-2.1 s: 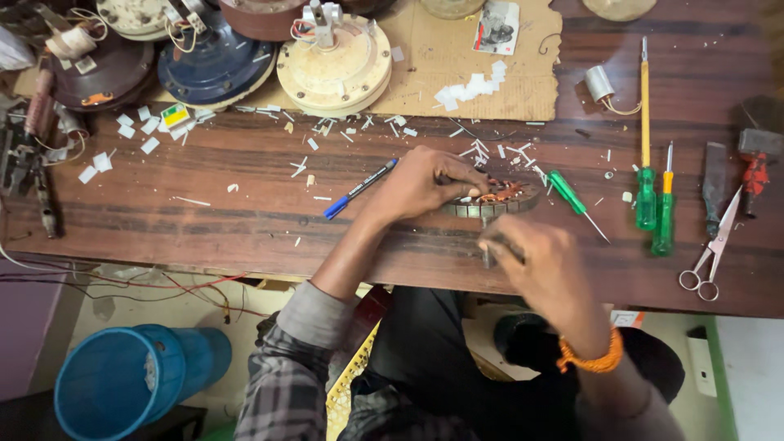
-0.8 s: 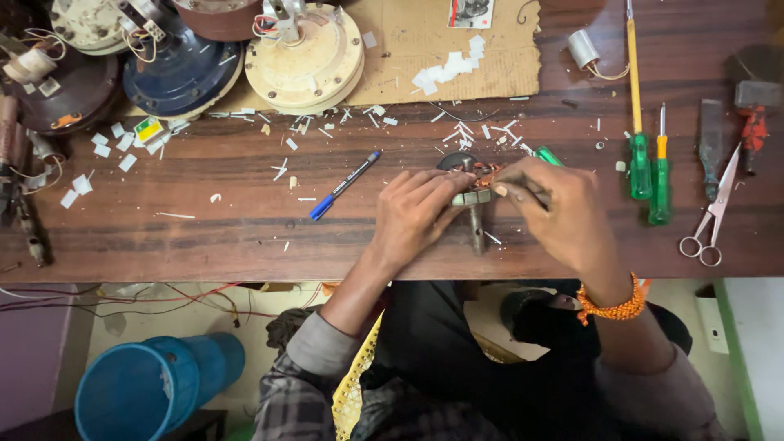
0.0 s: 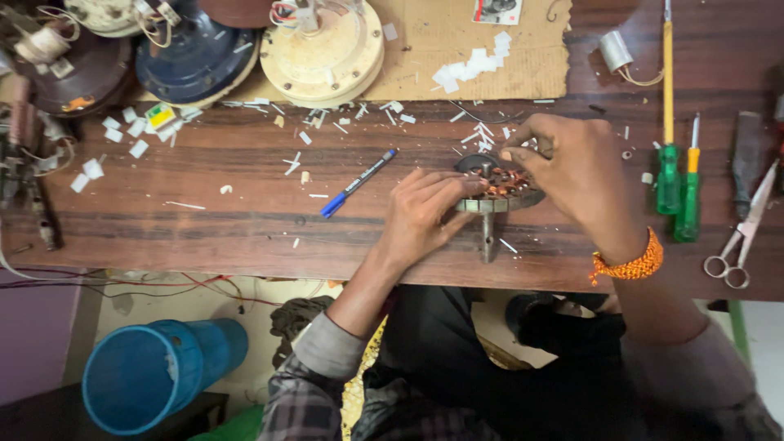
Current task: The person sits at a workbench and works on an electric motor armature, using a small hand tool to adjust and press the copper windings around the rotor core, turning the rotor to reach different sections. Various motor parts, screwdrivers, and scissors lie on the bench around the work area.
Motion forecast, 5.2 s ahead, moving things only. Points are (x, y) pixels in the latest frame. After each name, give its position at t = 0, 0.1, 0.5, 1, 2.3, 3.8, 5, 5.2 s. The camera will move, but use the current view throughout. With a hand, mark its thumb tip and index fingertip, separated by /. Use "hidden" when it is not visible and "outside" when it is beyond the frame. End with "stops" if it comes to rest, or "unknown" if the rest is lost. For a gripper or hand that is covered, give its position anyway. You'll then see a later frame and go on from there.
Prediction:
left hand: (479, 216)/(478, 186) (483, 219)/(476, 185) (486, 178)/(487, 166) (467, 183)/(477, 175) (480, 212)/(483, 180) (473, 180)/(485, 170) (480, 210)/(486, 180) (483, 210)/(484, 183)
right hand: (506, 152)/(517, 141) (498, 148)/(506, 140) (487, 163)/(495, 153) (475, 213)/(484, 204) (519, 168)/(524, 159) (481, 229)/(485, 222) (526, 190)/(526, 178) (516, 176)/(514, 165)

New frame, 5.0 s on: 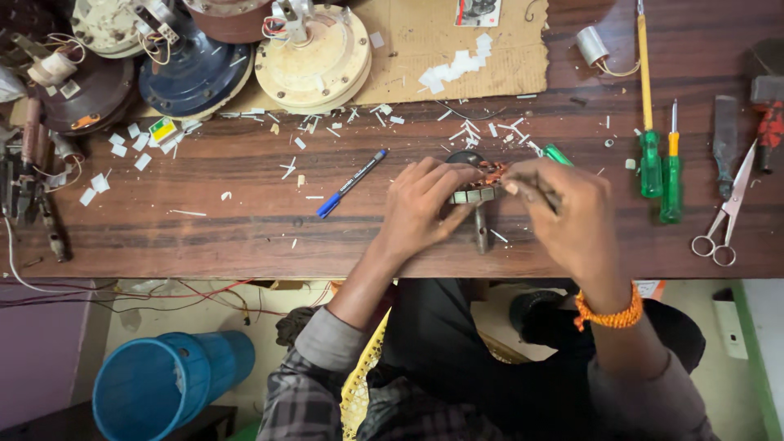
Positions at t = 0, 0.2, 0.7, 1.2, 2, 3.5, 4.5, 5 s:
motor armature with copper windings and steel shaft: (480, 185) (480, 186) (482, 185) (482, 184) (486, 182) (478, 177) (459, 179) (469, 182)
left hand: (472, 205)/(475, 175) (474, 204)/(474, 177) (478, 208)/(472, 180) (480, 208)/(475, 180) (487, 182)/(468, 166) (467, 178)/(472, 161) (456, 201)/(446, 171) (454, 202)/(457, 176)
right hand: (513, 181)/(513, 170) (504, 169)/(500, 158) (514, 185)/(516, 176) (512, 184)/(515, 177) (486, 142)/(500, 132) (492, 224)/(495, 218) (482, 212)/(487, 211) (480, 222)/(485, 221)

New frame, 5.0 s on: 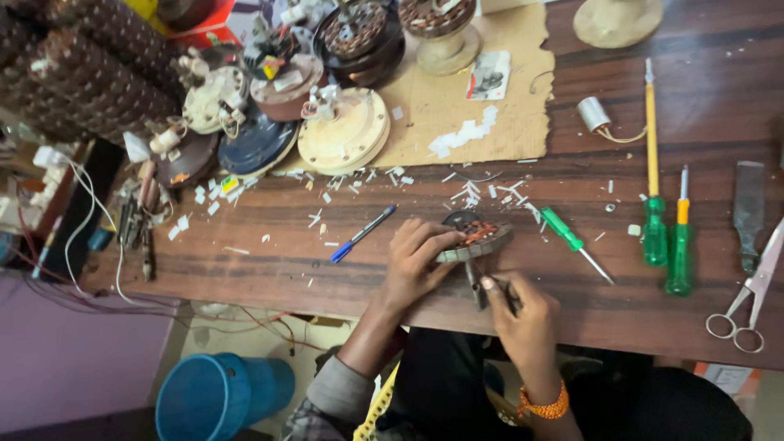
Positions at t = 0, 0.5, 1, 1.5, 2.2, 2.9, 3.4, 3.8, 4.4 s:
left hand: (459, 259)/(458, 235) (467, 264)/(467, 235) (476, 263)/(472, 234) (480, 267)/(475, 238) (476, 234)/(488, 225) (482, 269)/(470, 232) (482, 265)/(476, 236) (479, 268)/(475, 235) (483, 252)/(468, 219)
right hand: (487, 280)/(494, 279) (527, 304)/(528, 299) (506, 257)/(504, 250) (503, 203)/(510, 195) (474, 242)/(485, 234) (498, 295)/(494, 289) (534, 284)/(535, 274) (504, 254)/(508, 249) (495, 216)/(506, 207)

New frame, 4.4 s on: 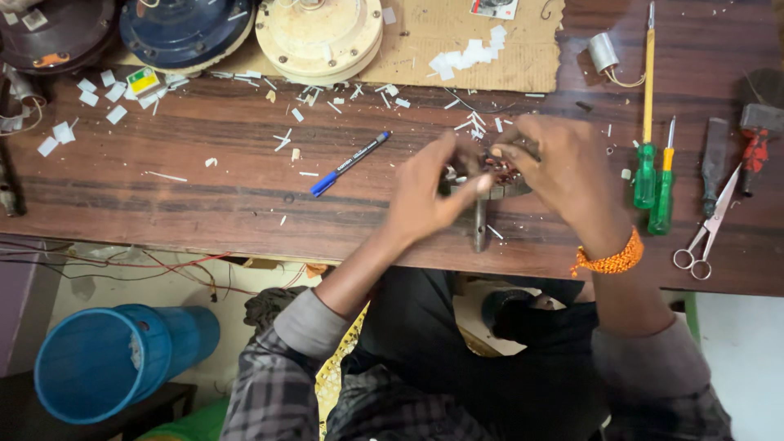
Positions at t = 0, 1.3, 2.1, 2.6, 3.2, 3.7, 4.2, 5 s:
left hand: (494, 187)/(479, 151) (468, 170)/(483, 162) (472, 200)/(485, 168) (480, 200)/(480, 172) (493, 175)/(476, 150) (472, 172)/(485, 163) (487, 215)/(493, 164) (480, 198)/(485, 166)
right hand: (497, 150)/(508, 142) (483, 222)/(483, 218) (524, 193)/(528, 187) (513, 173)/(518, 165) (492, 135)/(502, 125) (479, 198)/(491, 188) (496, 230)/(498, 228) (515, 161)/(519, 154)

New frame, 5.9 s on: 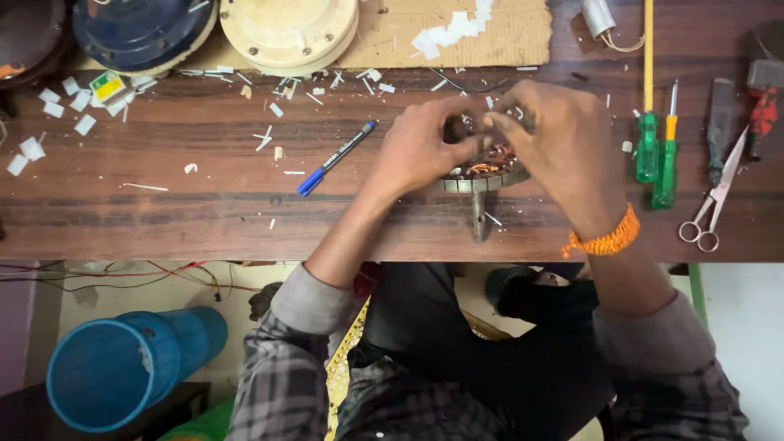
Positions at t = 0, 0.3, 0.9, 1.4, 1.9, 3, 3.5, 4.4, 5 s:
motor armature with copper windings and steel shaft: (481, 170) (469, 171) (474, 166) (480, 169) (473, 171) (471, 169) (472, 168) (462, 181) (461, 166)
left hand: (483, 144)/(484, 116) (460, 166)/(475, 153) (459, 163)/(466, 150) (467, 189)/(472, 154) (459, 192)/(473, 156) (460, 162)/(472, 148) (462, 189)/(470, 151) (455, 201)/(450, 162) (440, 162)/(450, 153)
right hand: (491, 117)/(508, 109) (473, 193)/(482, 183) (457, 219)/(460, 213) (516, 197)/(534, 198) (505, 147)/(501, 134) (468, 215)/(469, 208) (505, 209)/(512, 207) (466, 133)/(483, 125) (454, 196)/(462, 187)

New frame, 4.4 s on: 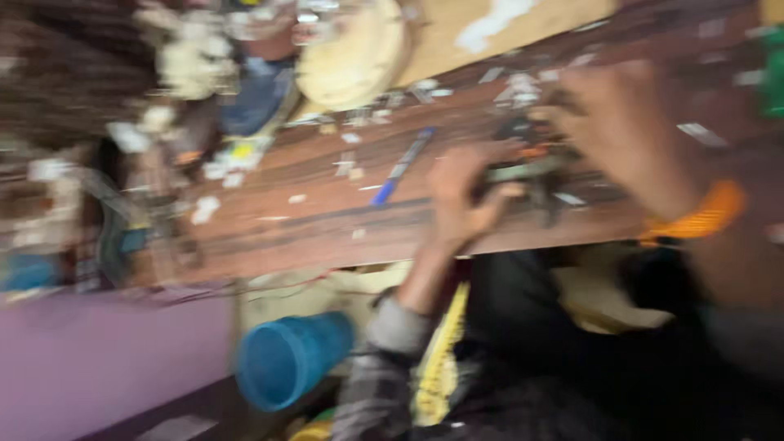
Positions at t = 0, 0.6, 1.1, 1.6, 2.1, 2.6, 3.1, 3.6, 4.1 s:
motor armature with copper windings and steel shaft: (529, 162) (535, 146) (537, 149) (533, 150) (537, 150) (538, 148) (545, 145) (535, 149) (543, 144)
left hand: (525, 184)/(511, 146) (510, 147)/(519, 135) (532, 186)/(529, 131) (530, 169)/(527, 136) (537, 170)/(537, 133) (547, 174)/(536, 136) (533, 133)/(512, 85) (521, 143)/(535, 130) (523, 142)/(538, 128)
right hand: (533, 111)/(553, 97) (521, 179)/(530, 168) (560, 201)/(558, 192) (553, 148)/(563, 140) (550, 131)/(557, 121) (563, 136)/(572, 127) (532, 97)/(551, 81) (541, 167)/(549, 148) (547, 187)/(556, 188)

